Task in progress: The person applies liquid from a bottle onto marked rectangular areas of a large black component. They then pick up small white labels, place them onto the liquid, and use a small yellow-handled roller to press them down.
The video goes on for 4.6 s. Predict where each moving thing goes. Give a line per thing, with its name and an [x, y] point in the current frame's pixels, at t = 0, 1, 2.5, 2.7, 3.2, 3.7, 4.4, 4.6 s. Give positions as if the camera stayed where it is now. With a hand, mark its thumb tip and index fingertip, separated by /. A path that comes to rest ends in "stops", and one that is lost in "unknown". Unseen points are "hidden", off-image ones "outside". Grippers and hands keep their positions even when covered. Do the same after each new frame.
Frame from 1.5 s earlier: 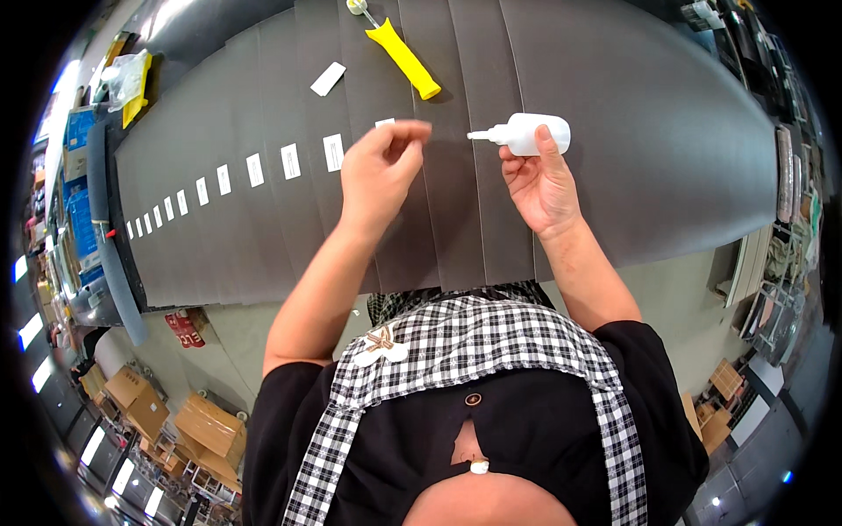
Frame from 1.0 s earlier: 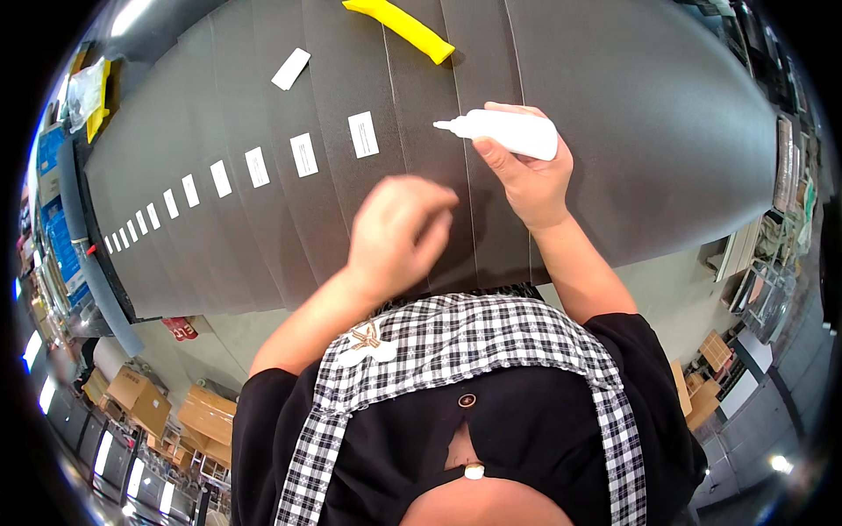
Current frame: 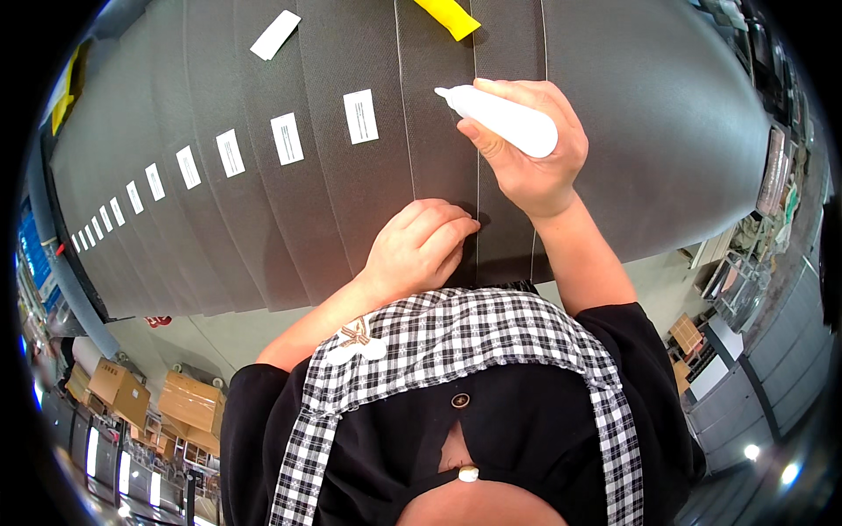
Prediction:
white glue bottle: [505, 120] [485, 187] [489, 202] [493, 185] [509, 150] [520, 153] [520, 187] [516, 198]
left hand: [455, 236]/[472, 225] [468, 194]/[477, 168] [464, 206]/[479, 188] [472, 195]/[479, 176] [453, 226]/[454, 215] [447, 222]/[450, 214] stops
right hand: [455, 123]/[481, 89] [460, 179]/[464, 145] [464, 198]/[472, 165] [465, 179]/[475, 145] [469, 146]/[498, 112] [479, 148]/[510, 114] [496, 181]/[509, 152] [481, 194]/[510, 165]

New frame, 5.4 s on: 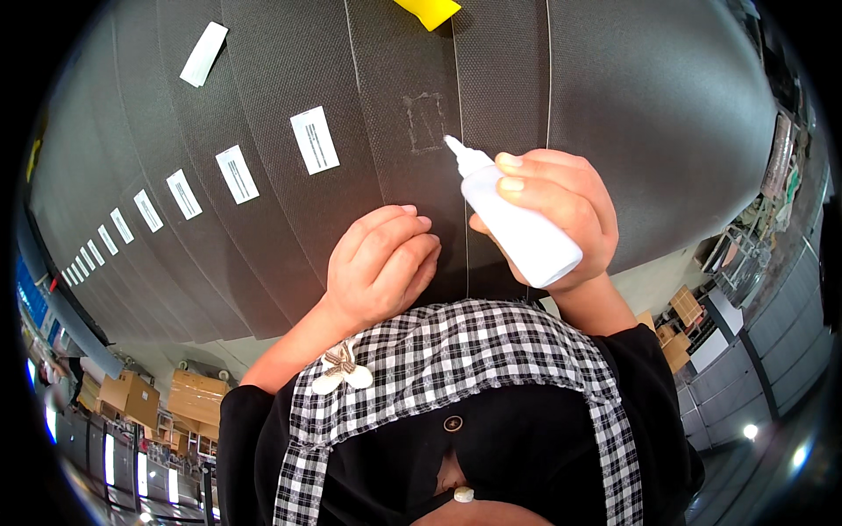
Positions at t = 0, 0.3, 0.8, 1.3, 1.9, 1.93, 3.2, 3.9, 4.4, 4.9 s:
white glue bottle: [517, 220] [497, 212] [497, 188] [507, 212] [502, 229] [490, 226] [384, 138] hidden hidden hidden
small white label: [203, 54] [203, 54] [203, 54] [203, 54] [203, 54] [203, 54] [203, 54] [203, 54] [204, 52] [211, 36]
small white label: [203, 54] [203, 54] [203, 54] [203, 54] [203, 54] [203, 54] [203, 54] [203, 54] [204, 52] [211, 36]
left hand: [426, 241]/[427, 237] [427, 239]/[429, 235] [425, 239]/[427, 234] [424, 239]/[426, 234] [427, 239]/[430, 232] [427, 240]/[430, 233] [412, 173]/[358, 117] unknown
right hand: [484, 212]/[498, 181] [466, 201]/[478, 166] [449, 183]/[485, 144] [471, 203]/[479, 169] [466, 216]/[485, 182] [465, 215]/[480, 181] [440, 119]/[347, 125] [508, 106]/[503, 92] [529, 124]/[523, 111] [530, 165]/[523, 152]

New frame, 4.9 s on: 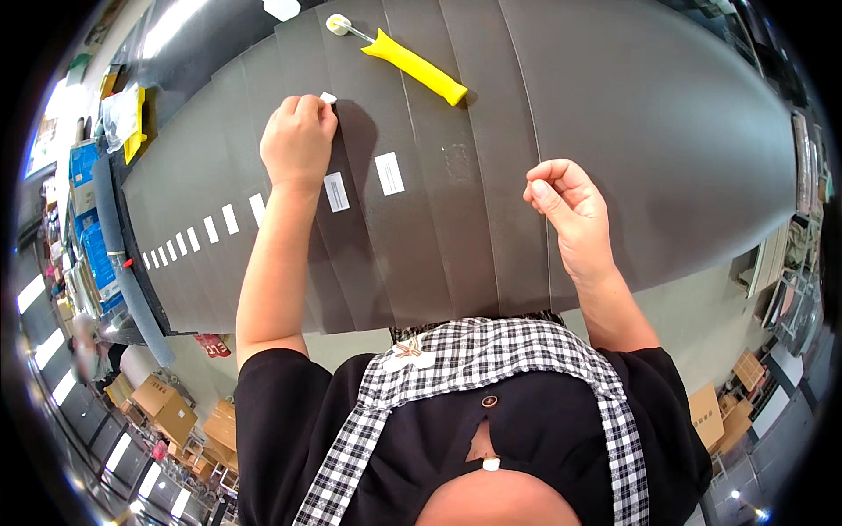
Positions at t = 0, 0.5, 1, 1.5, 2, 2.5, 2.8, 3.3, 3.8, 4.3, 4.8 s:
yellow-handled roller: [408, 63] [408, 63] [408, 63] [408, 63] [408, 63] [408, 63] [408, 63] [408, 63] [408, 63] [455, 140] [493, 214]
small white label: [326, 100] [346, 153] [410, 213] [474, 218] [465, 223] [459, 172] [457, 171] [456, 167] [457, 165] [464, 180] [464, 180]
small white label: [326, 100] [347, 152] [408, 212] [384, 239] stops
left hand: [323, 108]/[318, 110] [327, 149]/[335, 146] [396, 207]/[400, 205] [386, 243]/[364, 223] [465, 241]/[458, 247] [468, 212]/[468, 225] [473, 218]/[468, 226] [473, 222]/[460, 183] [477, 222]/[463, 180] [465, 254]/[460, 225] [404, 261]/[391, 241]
right hand: [534, 185]/[530, 179] [441, 179]/[441, 160] [413, 202]/[418, 197] [481, 211]/[484, 206] [477, 219]/[481, 213] [470, 165]/[480, 160] [471, 161]/[480, 156] [471, 155]/[478, 148] [474, 137]/[482, 122] [433, 84]/[452, 50] [506, 260]/[500, 238]

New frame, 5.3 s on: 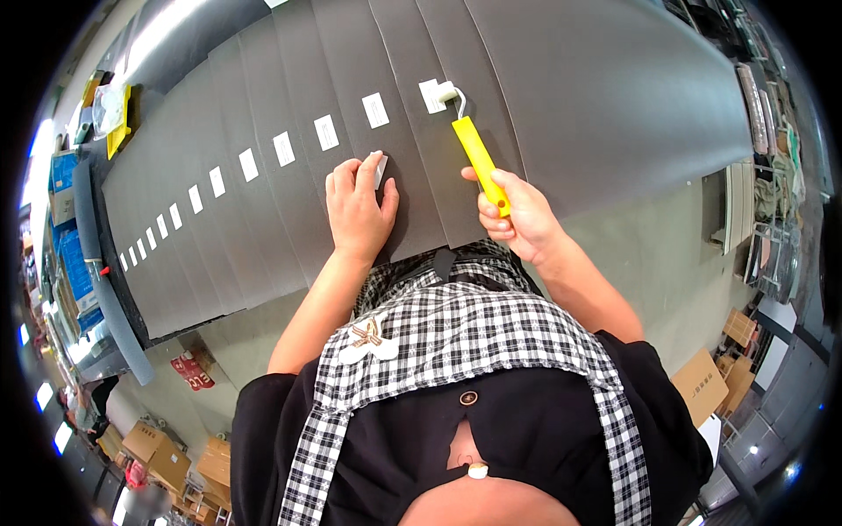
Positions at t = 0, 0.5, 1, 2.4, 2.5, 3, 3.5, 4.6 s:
yellow-handled roller: [475, 151] [464, 119] [477, 166] [477, 161] [482, 169] [463, 121] [474, 178] [577, 91]
small white label: [380, 170] [386, 163] [385, 164] [390, 171] [392, 172] [402, 146] [374, 154] [497, 92]
left hand: [387, 182]/[378, 155] [391, 175]/[384, 147] [386, 173]/[381, 150] [383, 180]/[381, 152] [384, 181]/[383, 153] [400, 148]/[406, 135] [390, 161]/[389, 139] [362, 55]/[331, 35]
right hand: [491, 171]/[465, 175] [484, 138]/[457, 149] [499, 185]/[472, 197] [502, 179]/[469, 191] [507, 188]/[474, 199] [491, 141]/[459, 154] [508, 185]/[480, 205] [549, 111]/[566, 85]

